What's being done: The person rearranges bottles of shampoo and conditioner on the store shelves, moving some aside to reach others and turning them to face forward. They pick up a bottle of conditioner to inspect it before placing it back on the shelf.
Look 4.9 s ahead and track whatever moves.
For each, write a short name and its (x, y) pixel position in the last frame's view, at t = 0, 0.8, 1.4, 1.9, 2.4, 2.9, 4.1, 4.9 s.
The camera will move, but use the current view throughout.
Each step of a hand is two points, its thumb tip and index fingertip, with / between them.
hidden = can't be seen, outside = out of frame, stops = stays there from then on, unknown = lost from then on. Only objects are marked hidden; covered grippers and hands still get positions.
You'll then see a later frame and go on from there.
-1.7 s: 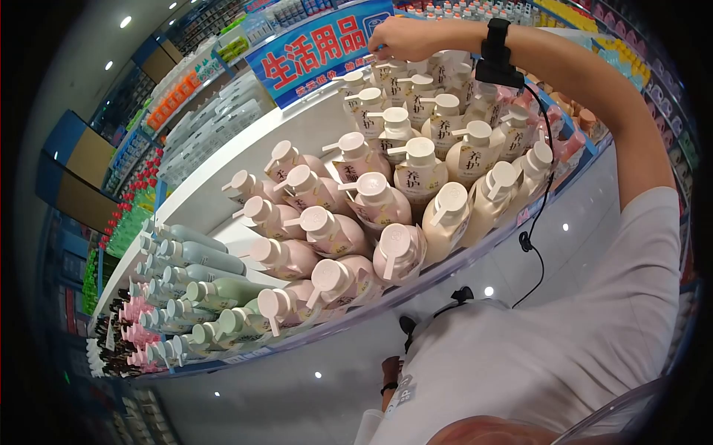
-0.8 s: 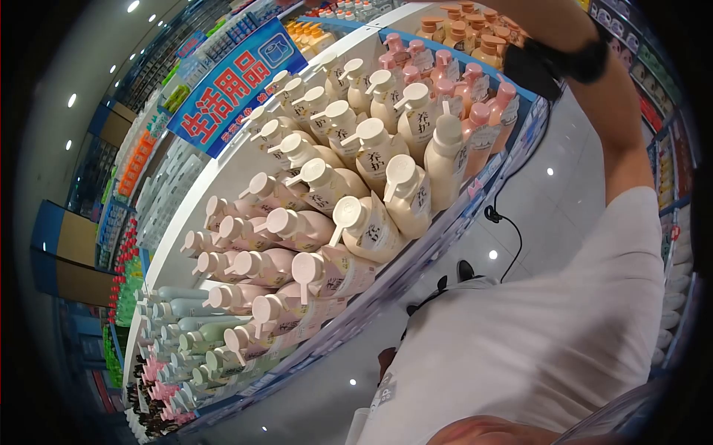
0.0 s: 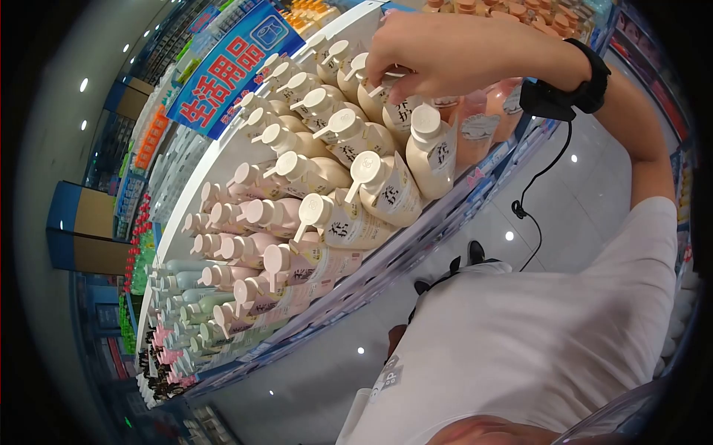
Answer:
left hand: (401, 329)/(403, 334) (404, 323)/(408, 325) (403, 323)/(404, 324) (405, 320)/(407, 322) (403, 320)/(406, 325) (405, 322)/(408, 326) (405, 326)/(410, 330) (408, 323)/(414, 324)
right hand: (398, 94)/(396, 79) (401, 92)/(393, 63) (419, 144)/(432, 119) (388, 87)/(386, 73) (368, 58)/(351, 52) (371, 64)/(355, 58) (339, 42)/(324, 41) (339, 45)/(342, 42)

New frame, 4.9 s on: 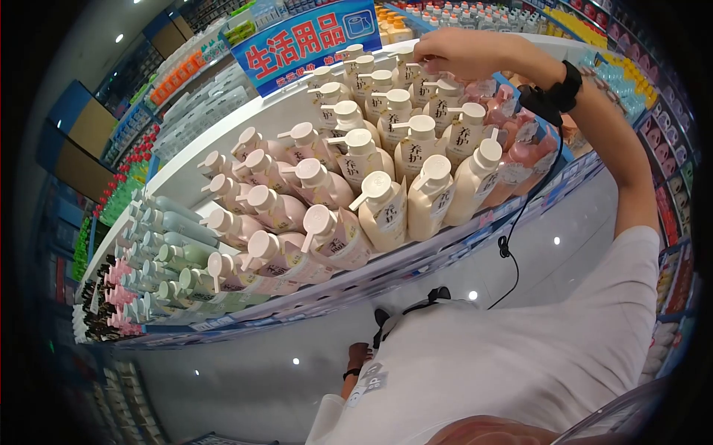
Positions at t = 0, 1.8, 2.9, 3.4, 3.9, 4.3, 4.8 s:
right hand: (427, 64)/(428, 62) (656, 194)/(652, 186) (523, 338)/(520, 340) (499, 354)/(497, 357) (506, 349)/(504, 352) (510, 352)/(508, 354) (507, 338)/(506, 334)

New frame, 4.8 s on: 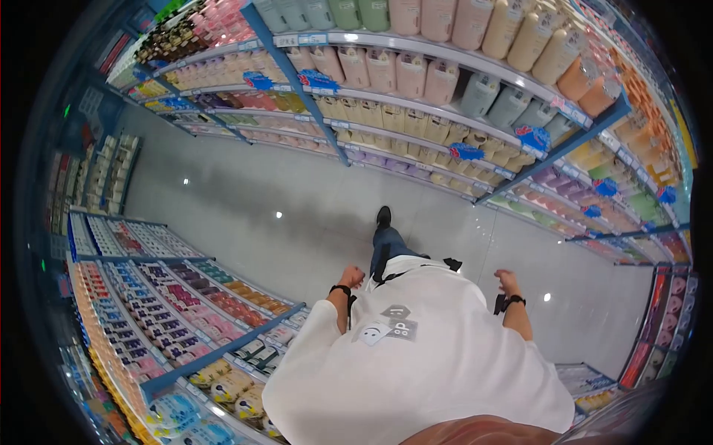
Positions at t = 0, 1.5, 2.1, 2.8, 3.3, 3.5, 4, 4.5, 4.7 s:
left hand: (363, 273)/(363, 278) (325, 261)/(324, 271) (301, 189)/(299, 185) (362, 201)/(363, 199) (367, 199)/(368, 198) (358, 172)/(357, 169) (358, 178)/(358, 175) stops
right hand: (496, 274)/(495, 272) (463, 265)/(464, 268) (403, 193)/(411, 177) (355, 145)/(357, 133) (350, 146)/(354, 137) (346, 149)/(351, 136) (342, 150)/(349, 136) (338, 141)/(348, 131) (336, 133)/(349, 127)

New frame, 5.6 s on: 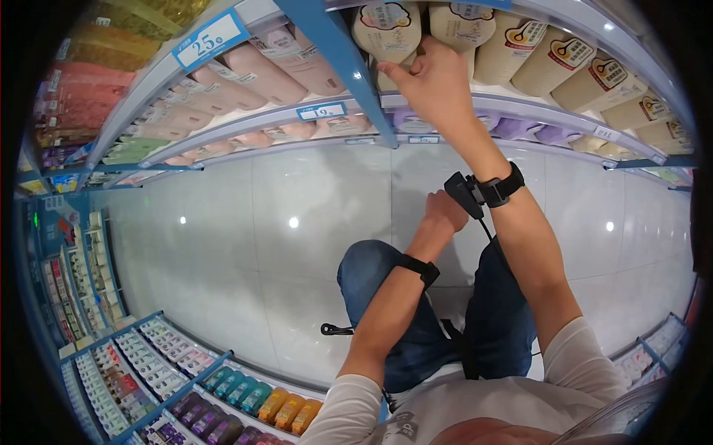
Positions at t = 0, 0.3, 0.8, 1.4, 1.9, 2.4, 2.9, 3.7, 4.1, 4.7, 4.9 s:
cream contoured pump bottle with holographic label: (461, 32) (461, 32) (460, 37) (465, 43) (464, 43) (461, 44) (467, 48) (474, 57) (467, 61) (455, 155) (443, 149)
left hand: (457, 203)/(464, 196) (456, 202)/(451, 191) (465, 194)/(461, 183) (462, 173)/(457, 171) (464, 183)/(461, 179) (468, 187)/(465, 183) (462, 168)/(458, 157) (480, 143)/(434, 95) (484, 131)/(449, 93) (486, 174)/(479, 149) (480, 173)/(473, 150)
right hand: (387, 65)/(409, 60) (435, 69)/(455, 44) (449, 36)/(462, 12) (473, 36)/(480, 16) (464, 53)/(478, 8) (465, 40)/(474, 31) (477, 28)/(474, 12) (487, 38)/(492, 48) (492, 44)/(493, 57) (478, 108)/(458, 103) (464, 88)/(449, 48)

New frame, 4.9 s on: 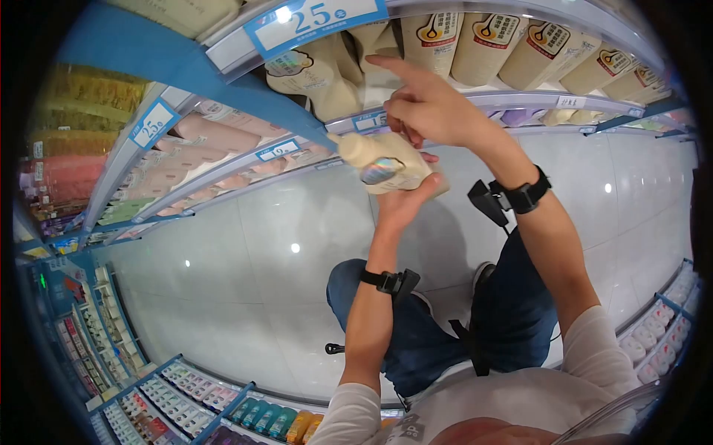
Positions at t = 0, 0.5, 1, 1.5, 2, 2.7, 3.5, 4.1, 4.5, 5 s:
cream contoured pump bottle with holographic label: (393, 164) (335, 195) (354, 187) (351, 185) (352, 181) (355, 174) (342, 178) (339, 178) (340, 176) (344, 174)
left hand: (435, 179)/(424, 158) (386, 190)/(367, 173) (407, 184)/(387, 168) (406, 185)/(389, 170) (405, 182)/(386, 168) (402, 179)/(382, 166) (389, 182)/(368, 170) stops
right hand: (389, 104)/(370, 66) (353, 76)/(350, 47) (359, 71)/(351, 57) (365, 77)/(356, 65) (366, 84)/(358, 41) (374, 73)/(345, 38) (374, 75)/(355, 44) (376, 69)/(353, 47) (378, 85)/(358, 67) (389, 94)/(358, 79)

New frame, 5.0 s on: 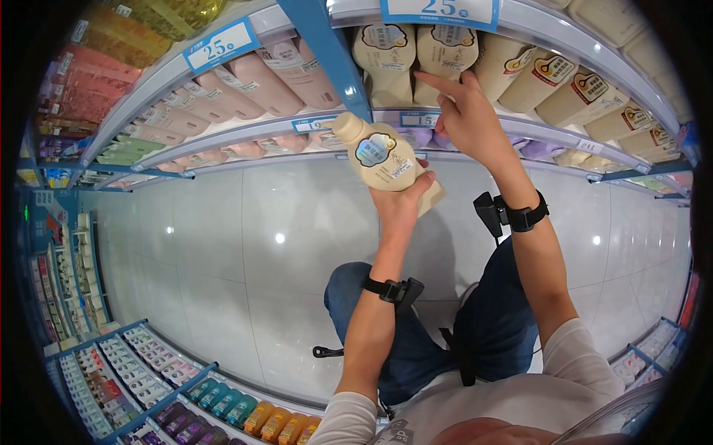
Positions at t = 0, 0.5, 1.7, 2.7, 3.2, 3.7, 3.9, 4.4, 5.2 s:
cream contoured pump bottle with holographic label: (387, 160) (391, 160) (388, 159) (386, 158) (389, 160) (389, 160) (391, 161) (402, 160) (475, 137)
left hand: (432, 175)/(412, 158) (435, 175)/(418, 157) (433, 173)/(412, 153) (435, 174)/(415, 155) (436, 174)/(417, 155) (435, 176)/(420, 162) (436, 176)/(421, 162) (440, 176)/(425, 159) (450, 165)/(414, 138)
right hand: (449, 97)/(423, 75) (446, 105)/(421, 85) (446, 110)/(427, 74) (425, 109)/(427, 65) (425, 107)/(427, 65) (425, 105)/(426, 61) (423, 103)/(426, 62) (437, 123)/(429, 81) (459, 168)/(476, 104)

